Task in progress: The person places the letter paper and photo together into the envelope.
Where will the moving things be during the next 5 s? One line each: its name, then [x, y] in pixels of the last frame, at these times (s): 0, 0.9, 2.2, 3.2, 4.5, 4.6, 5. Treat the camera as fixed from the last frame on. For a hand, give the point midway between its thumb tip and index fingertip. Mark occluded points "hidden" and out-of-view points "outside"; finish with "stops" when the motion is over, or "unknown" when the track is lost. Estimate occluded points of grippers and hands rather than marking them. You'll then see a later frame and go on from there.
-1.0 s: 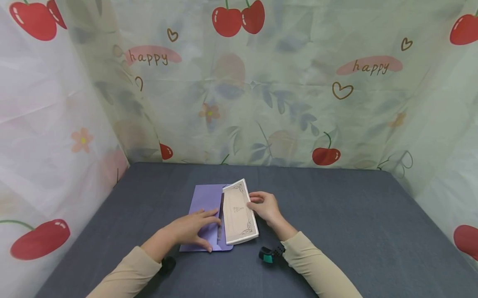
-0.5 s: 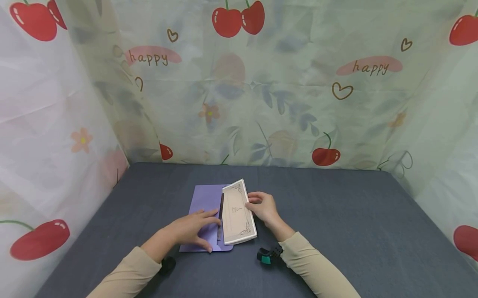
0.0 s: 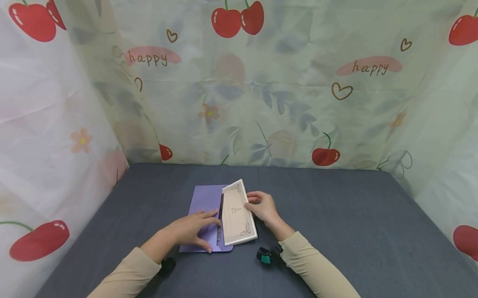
cream letter paper with photo: [238, 213] [232, 214] [228, 215] stops
right hand: [246, 198] [242, 200] [237, 203] [235, 204] [231, 204] stops

